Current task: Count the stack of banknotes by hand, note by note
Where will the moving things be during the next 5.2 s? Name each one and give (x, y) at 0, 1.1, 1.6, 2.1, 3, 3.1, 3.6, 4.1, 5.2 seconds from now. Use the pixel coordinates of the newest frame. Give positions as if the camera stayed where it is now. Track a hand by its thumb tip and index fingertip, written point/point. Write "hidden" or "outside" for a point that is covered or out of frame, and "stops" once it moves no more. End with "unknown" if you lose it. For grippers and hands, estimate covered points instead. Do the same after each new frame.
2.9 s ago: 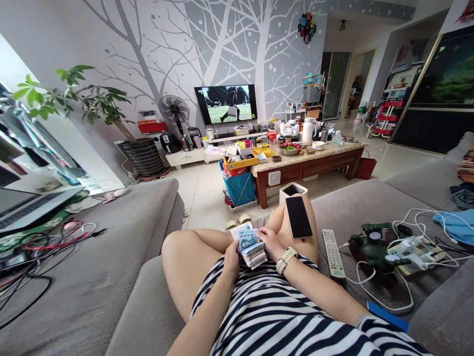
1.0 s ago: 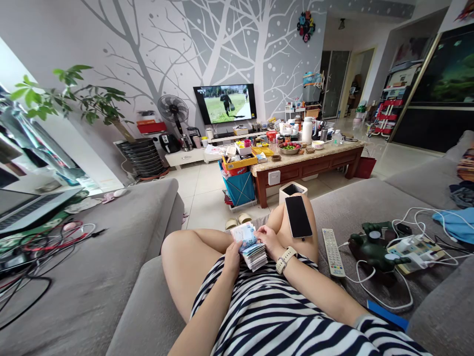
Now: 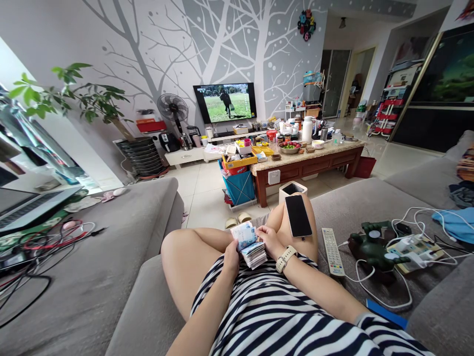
stack of banknotes: (249, 244) (249, 245) (249, 245) (249, 245) (249, 246) (249, 246) (249, 246) (249, 246) (260, 269)
left hand: (239, 238)/(245, 238) (243, 239)/(245, 240) (239, 237)/(245, 241) (240, 237)/(245, 239) (240, 238)/(245, 240) (240, 238)/(245, 239) (244, 239)/(246, 241) (241, 237)/(245, 242) (239, 257)/(246, 256)
right hand: (254, 230)/(257, 235) (253, 232)/(258, 233) (254, 231)/(258, 236) (255, 230)/(257, 234) (256, 228)/(257, 237) (254, 230)/(258, 237) (253, 231)/(258, 233) (254, 230)/(258, 235) (263, 237)/(266, 246)

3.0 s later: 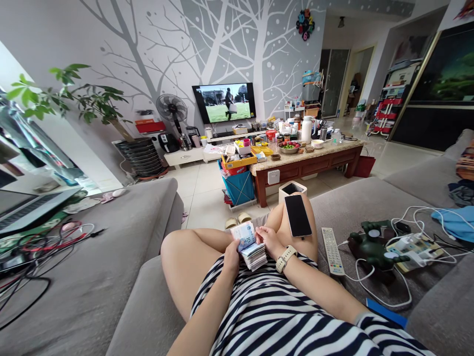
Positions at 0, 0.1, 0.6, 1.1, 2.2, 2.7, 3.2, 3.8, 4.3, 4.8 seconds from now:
stack of banknotes: (249, 246) (249, 246) (249, 246) (249, 246) (259, 269) (257, 267) (253, 266) (258, 272) stops
left hand: (239, 238)/(245, 240) (240, 239)/(245, 239) (244, 239)/(246, 241) (241, 237)/(245, 242) (239, 257)/(245, 256) (242, 256)/(248, 259) (238, 253)/(243, 254) (243, 257)/(248, 256) stops
right hand: (255, 228)/(257, 237) (254, 230)/(258, 237) (253, 231)/(257, 233) (253, 230)/(258, 235) (263, 237)/(266, 246) (262, 239)/(264, 246) (259, 239)/(267, 245) (258, 241)/(267, 247) stops

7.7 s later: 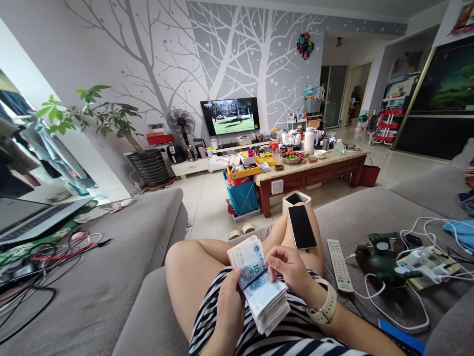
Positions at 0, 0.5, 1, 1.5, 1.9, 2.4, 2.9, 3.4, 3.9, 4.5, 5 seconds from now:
left hand: (242, 267)/(248, 266) (248, 268)/(249, 271) (248, 268)/(250, 269) (242, 264)/(249, 266) (245, 268)/(246, 276) (245, 266)/(249, 269) (248, 268)/(252, 264) stops
right hand: (266, 258)/(266, 267) (262, 259)/(271, 259) (262, 257)/(273, 264) (263, 260)/(269, 264) (263, 260)/(266, 264) (266, 257)/(268, 268) (263, 256)/(272, 260) (265, 257)/(272, 262) stops

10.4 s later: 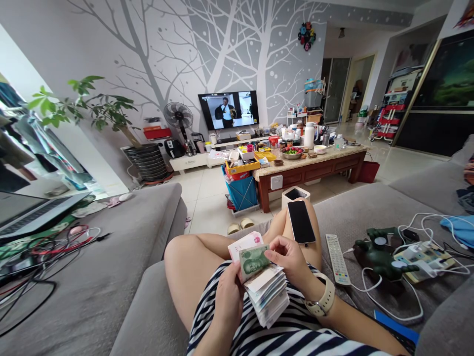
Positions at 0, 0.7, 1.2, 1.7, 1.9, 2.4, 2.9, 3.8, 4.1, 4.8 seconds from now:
right hand: (264, 253)/(271, 256) (266, 255)/(265, 257) (271, 246)/(271, 259) (266, 247)/(276, 258) (267, 247)/(275, 258) (265, 248)/(269, 257) (268, 246)/(268, 255) (265, 248)/(274, 257) stops

